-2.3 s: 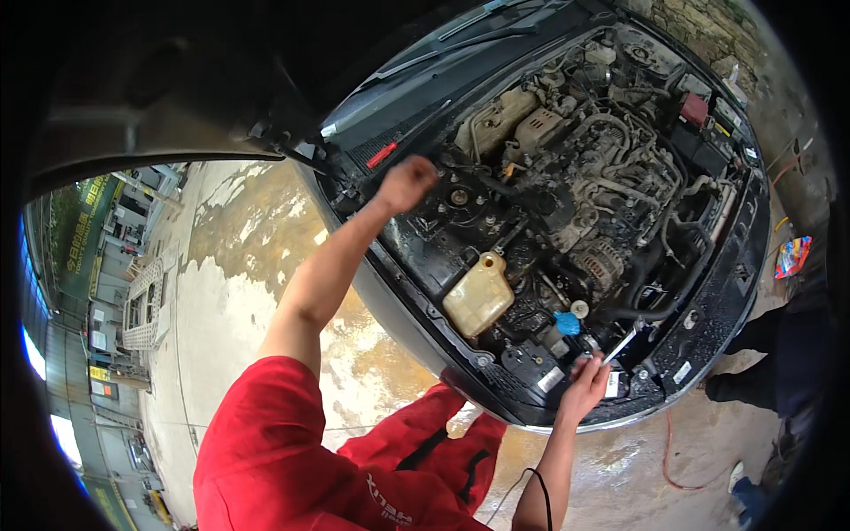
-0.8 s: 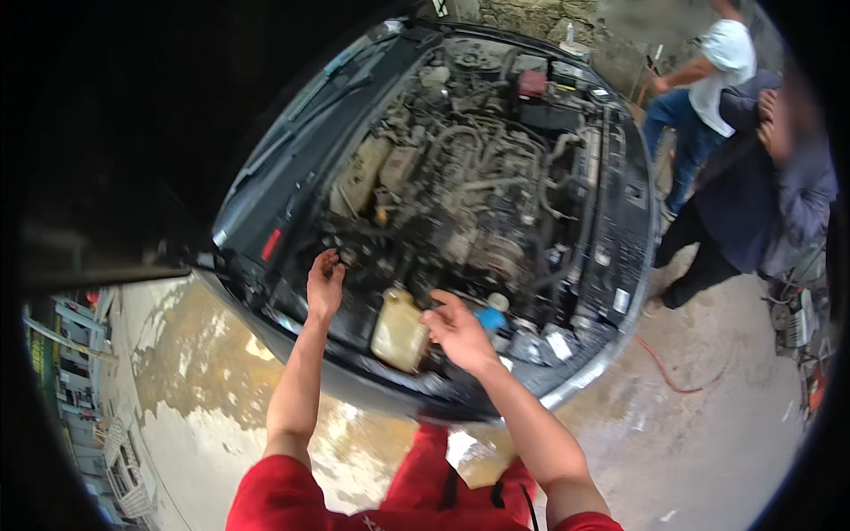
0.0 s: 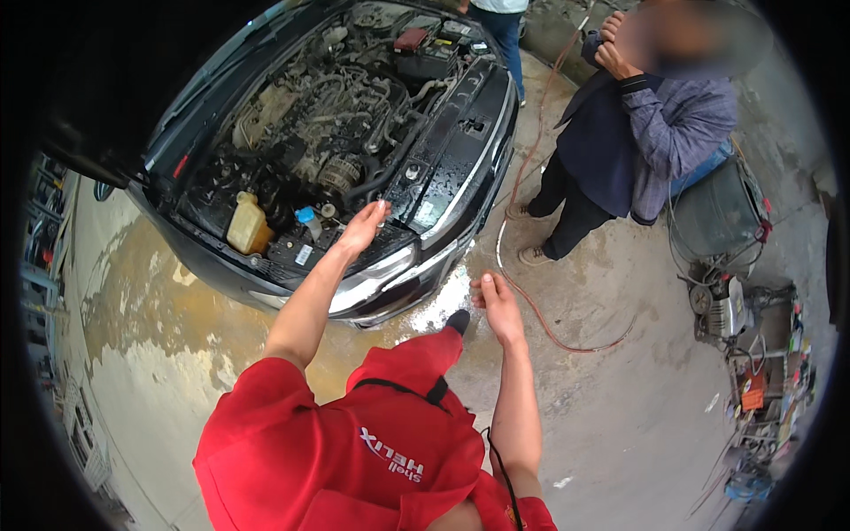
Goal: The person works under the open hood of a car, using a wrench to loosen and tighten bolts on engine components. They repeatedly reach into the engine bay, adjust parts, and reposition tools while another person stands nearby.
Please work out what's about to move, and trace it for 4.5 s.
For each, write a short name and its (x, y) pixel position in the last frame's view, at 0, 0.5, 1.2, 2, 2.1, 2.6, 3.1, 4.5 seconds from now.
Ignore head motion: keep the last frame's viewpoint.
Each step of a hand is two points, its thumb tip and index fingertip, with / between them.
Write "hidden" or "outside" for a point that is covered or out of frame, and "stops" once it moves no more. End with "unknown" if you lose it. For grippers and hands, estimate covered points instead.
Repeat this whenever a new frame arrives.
silver slip-joint pliers: hidden hidden hidden outside outside outside (332, 6) outside
left hand: (381, 200)/(389, 205) (422, 156)/(420, 167) (428, 126)/(423, 134) (440, 103)/(434, 108) (438, 106)/(433, 112) (441, 112)/(441, 118) (445, 111)/(445, 117) (441, 105)/(443, 112)
right hand: (487, 275)/(481, 272) (550, 194)/(541, 197) (494, 104)/(487, 104) (404, 4)/(402, 4) (392, 3)/(391, 3) (347, 13)/(345, 7) (334, 17)/(330, 8) outside

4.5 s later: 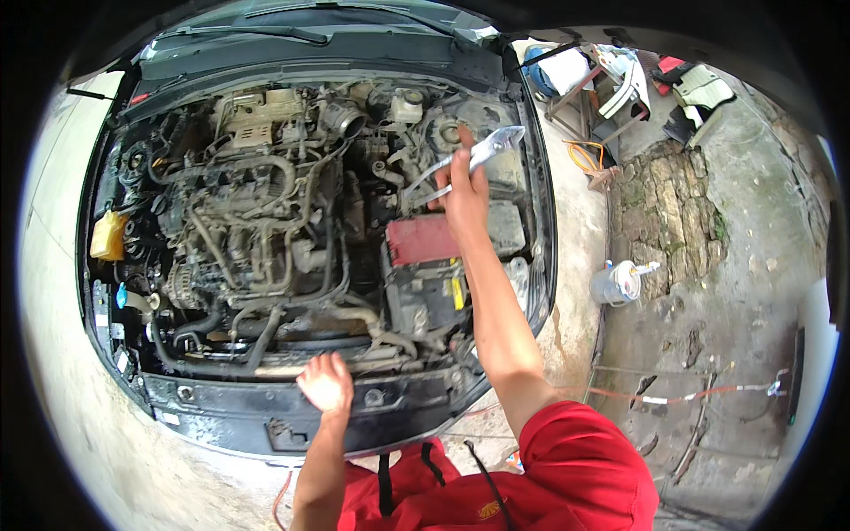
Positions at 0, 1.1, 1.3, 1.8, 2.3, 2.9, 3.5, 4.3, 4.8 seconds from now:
silver slip-joint pliers: (475, 155) (214, 464) (192, 464) (86, 423) (95, 429) (70, 396) (56, 356) (72, 272) (69, 271)
left hand: (335, 356)/(330, 362) (216, 468)/(225, 455) (188, 463)/(197, 451) (124, 437)/(129, 419) (106, 449)/(103, 439) (67, 391)/(69, 386) (58, 332)/(61, 327) (91, 260)/(102, 256) (88, 256)/(91, 263)
right hand: (462, 149)/(459, 131) (249, 455)/(255, 443) (238, 459)/(238, 443) (132, 421)/(135, 408) (113, 416)/(114, 420) (106, 381)/(101, 384) (81, 354)/(88, 346) (97, 285)/(106, 283) (81, 291)/(82, 287)

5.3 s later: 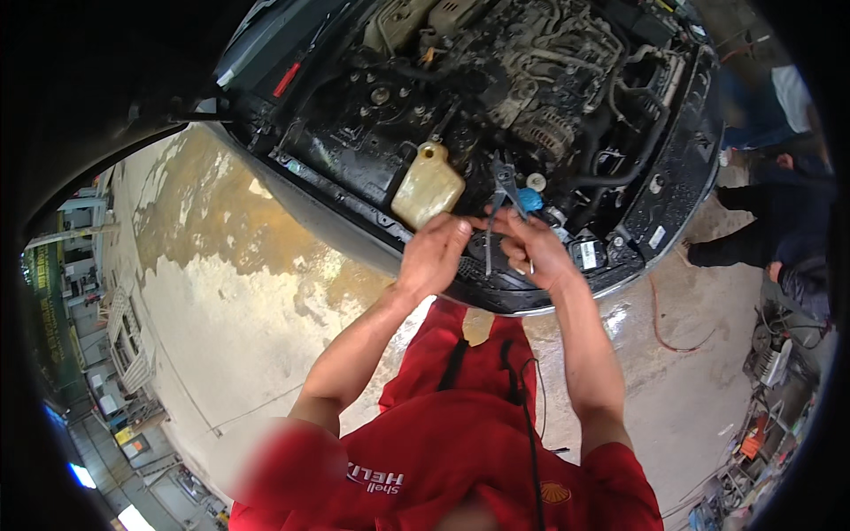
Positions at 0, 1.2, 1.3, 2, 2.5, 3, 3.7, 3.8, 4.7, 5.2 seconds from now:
silver slip-joint pliers: (503, 194) (464, 156) (465, 156) (464, 155) (465, 154) (466, 155) (468, 153) (468, 154) (475, 132) (472, 145)
left hand: (463, 221)/(468, 218) (447, 161)/(431, 134) (447, 161)/(432, 133) (446, 161)/(432, 133) (447, 161)/(433, 133) (446, 160)/(434, 134) (446, 159)/(434, 134) (446, 159)/(434, 133) (446, 159)/(433, 131) (445, 160)/(429, 141)
right hand: (509, 207)/(491, 214) (488, 181)/(478, 160) (488, 181)/(479, 160) (485, 178)/(481, 159) (484, 178)/(477, 170) (478, 180)/(474, 162) (480, 170)/(485, 168) (479, 170)/(485, 169) (485, 152)/(493, 153) (492, 162)/(495, 168)

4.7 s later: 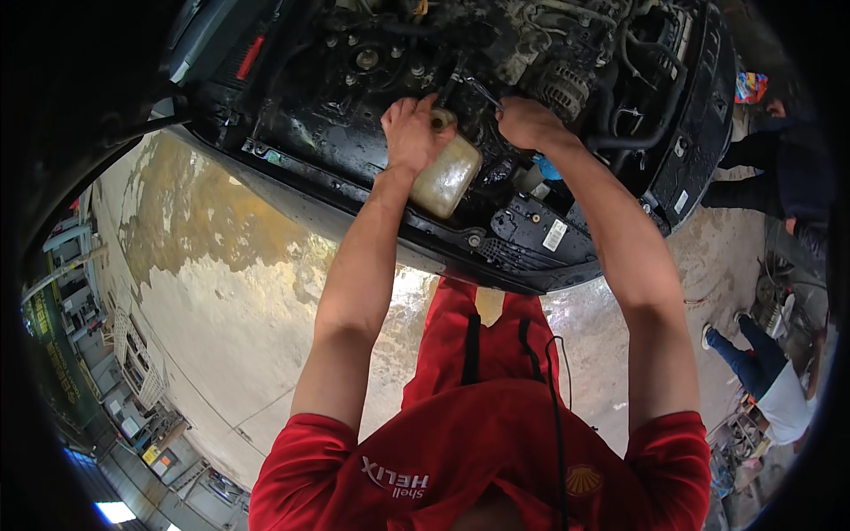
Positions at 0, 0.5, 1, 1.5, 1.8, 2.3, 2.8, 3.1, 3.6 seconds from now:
silver slip-joint pliers: (483, 92) (484, 108) (500, 125) (471, 115) (469, 114) (471, 110) (492, 127) (647, 184) (649, 218)
left hand: (453, 125)/(433, 95) (453, 127)/(431, 106) (455, 124)/(432, 107) (454, 124)/(429, 109) (454, 124)/(431, 107) (452, 125)/(430, 108) (443, 124)/(424, 105) stops
right hand: (498, 114)/(505, 114) (510, 127)/(512, 133) (486, 118)/(493, 126) (490, 132)/(489, 126) (487, 129)/(488, 127) (487, 122)/(494, 126) (502, 146)/(504, 156) (629, 186)/(634, 197) (622, 214)/(646, 234)

